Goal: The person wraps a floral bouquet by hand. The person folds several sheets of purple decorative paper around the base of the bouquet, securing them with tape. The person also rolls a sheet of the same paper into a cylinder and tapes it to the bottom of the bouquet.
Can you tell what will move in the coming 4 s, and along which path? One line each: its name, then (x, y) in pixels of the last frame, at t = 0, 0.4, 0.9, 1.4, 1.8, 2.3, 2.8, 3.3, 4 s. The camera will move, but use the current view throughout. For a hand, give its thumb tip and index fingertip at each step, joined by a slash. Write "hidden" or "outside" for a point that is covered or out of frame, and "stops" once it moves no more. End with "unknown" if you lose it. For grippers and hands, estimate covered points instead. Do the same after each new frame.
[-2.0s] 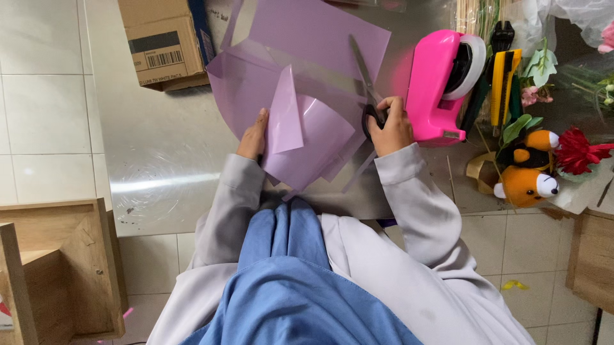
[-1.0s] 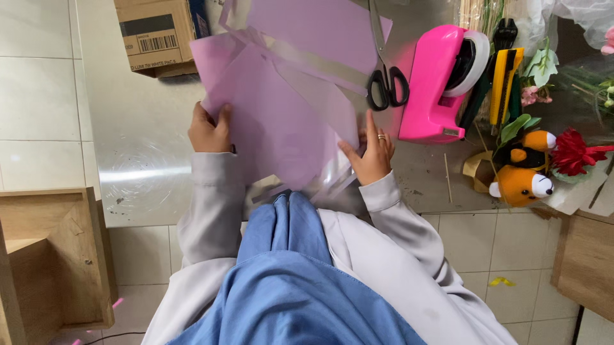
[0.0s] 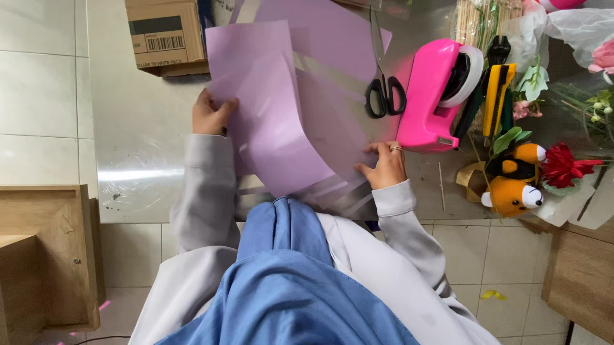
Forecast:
purple wrapping paper sheet: (331, 134) (344, 138) (454, 124) (453, 123) (336, 135) (324, 139) (453, 110) (355, 129) (319, 84)
bunch of purple paper sheets: (264, 107) (272, 116) (294, 108) (293, 196) stops
purple-wrapped bouquet with cardboard base: (168, 36) (168, 36) (168, 36) (165, 29) (182, 34) (179, 22) (278, 18) outside outside
left hand: (240, 94)/(225, 83) (232, 86)/(227, 76) (283, 94)/(261, 82) (178, 26)/(111, 22) (187, 45)/(165, 38) (184, 40)/(182, 39) (295, 159)/(269, 122) (266, 118)/(261, 75) (277, 98)/(278, 91)
right hand: (357, 172)/(369, 156) (368, 175)/(378, 162) (509, 162)/(510, 156) (445, 170)/(448, 157) (323, 210)/(324, 187) (348, 148)/(380, 117) (447, 155)/(469, 138) (363, 165)/(380, 152) (352, 125)/(353, 120)

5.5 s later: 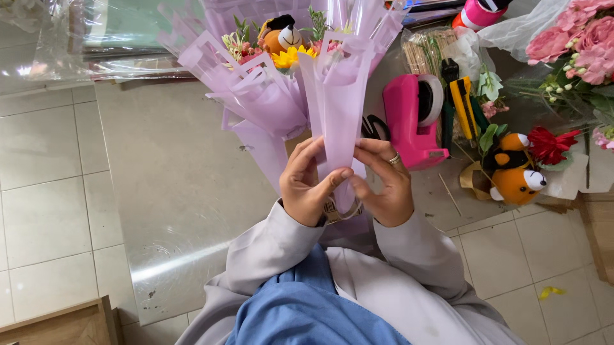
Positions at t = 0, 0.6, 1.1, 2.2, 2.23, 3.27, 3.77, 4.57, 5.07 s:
purple wrapping paper sheet: (338, 129) (348, 138) (349, 142) (355, 155) (355, 155) (344, 177) (368, 137) (444, 70) (367, 157)
left hand: (351, 174)/(327, 140) (341, 169)/(335, 156) (344, 169)/(329, 143) (345, 182)/(337, 173) (346, 182)/(339, 175) (345, 191)/(345, 189) (336, 185)/(315, 195) (307, 172)/(286, 124) (378, 173)/(394, 154)
right hand: (349, 180)/(351, 154) (349, 171)/(353, 163) (345, 170)/(355, 154) (357, 157)/(370, 98) (357, 156)/(366, 100) (337, 92)/(370, 113) (410, 11)/(449, 61) outside (384, 22)/(438, 64)

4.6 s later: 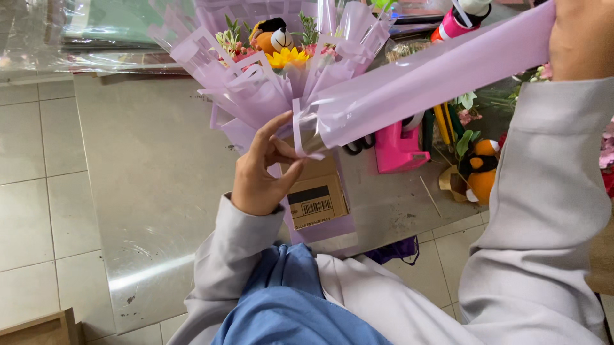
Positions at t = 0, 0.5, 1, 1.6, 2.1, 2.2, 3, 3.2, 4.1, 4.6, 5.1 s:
purple wrapping paper sheet: (427, 79) (364, 153) (354, 137) (346, 125) (358, 122) (358, 132) (362, 136) (358, 136) (352, 171) (354, 174) (351, 169)
left hand: (303, 170)/(285, 122) (376, 168)/(387, 152) (364, 158)/(367, 153) (308, 139)/(309, 132) (340, 138)/(319, 90) (347, 142)/(342, 114) (364, 172)/(358, 144) (357, 163)/(353, 143) (358, 176)/(346, 179) (349, 191)/(340, 191) (350, 182)/(335, 189)
right hand: outside/(595, 27) (381, 28)/(429, 68) (455, 46)/(382, 37) (407, 156)/(403, 134) (378, 128)/(389, 130) (370, 133)/(371, 128) (364, 163)/(369, 151) (359, 161)/(362, 152) (363, 188)/(364, 161) (375, 191)/(379, 166) (358, 205)/(358, 153)

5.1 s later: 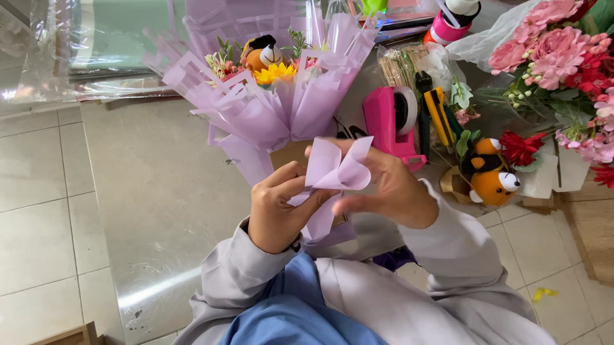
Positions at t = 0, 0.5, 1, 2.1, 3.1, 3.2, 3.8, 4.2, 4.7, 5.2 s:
purple wrapping paper sheet: (334, 177) (331, 182) (333, 185) (328, 187) (327, 153) (329, 153) (353, 151) (379, 153) (380, 154) (384, 157)
left hand: (334, 191)/(320, 197) (339, 195)/(332, 189) (343, 200)/(335, 192) (291, 170)/(293, 157) (314, 149)/(317, 138) (316, 154)/(317, 137) (358, 170)/(347, 154) (382, 163)/(376, 158) (390, 161)/(382, 153) (395, 162)/(386, 161)
right hand: (340, 213)/(339, 161) (342, 189)/(339, 158) (350, 178)/(359, 169) (368, 161)/(365, 138) (341, 155)/(345, 138) (343, 154)/(343, 139) (356, 167)/(361, 157) (386, 163)/(386, 159) (380, 163)/(385, 146) (394, 155)/(396, 145)

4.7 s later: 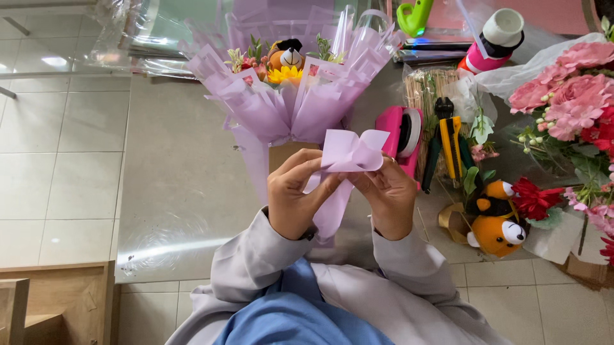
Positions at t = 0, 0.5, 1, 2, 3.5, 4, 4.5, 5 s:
purple wrapping paper sheet: (343, 168) (344, 171) (348, 187) (348, 185) (336, 197) (336, 198) (372, 145) hidden
left hand: (346, 175)/(339, 166) (348, 177)/(340, 175) (357, 195)/(353, 186) (354, 192)/(348, 193) (354, 166)/(309, 180) (360, 176)/(312, 180) (353, 195)/(321, 191) (314, 192)/(290, 147)
right hand: (347, 177)/(356, 162) (357, 172)/(363, 163) (361, 188)/(365, 179) (362, 194)/(370, 168) (315, 126)/(348, 118) (318, 108)/(369, 129) (383, 39)/(439, 82) unknown

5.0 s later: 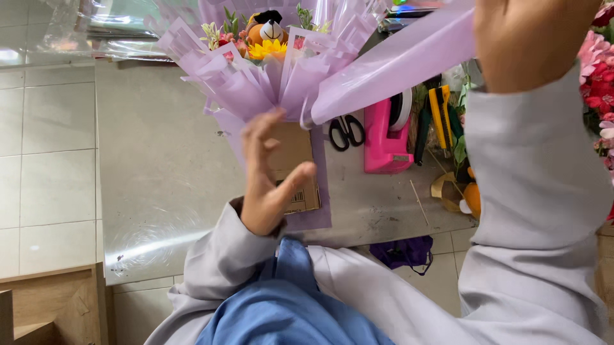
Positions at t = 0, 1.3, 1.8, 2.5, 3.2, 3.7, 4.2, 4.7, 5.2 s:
purple wrapping paper sheet: hidden (262, 97) (274, 97) (255, 105) (228, 136) (234, 105) (245, 108) (243, 106) (248, 98)
left hand: (314, 171)/(284, 125) (359, 178)/(349, 164) (350, 174)/(342, 164) (353, 179)/(342, 163) (336, 189)/(335, 160) (349, 187)/(332, 165) (349, 180)/(335, 163) (349, 180)/(333, 157) (351, 177)/(340, 169)

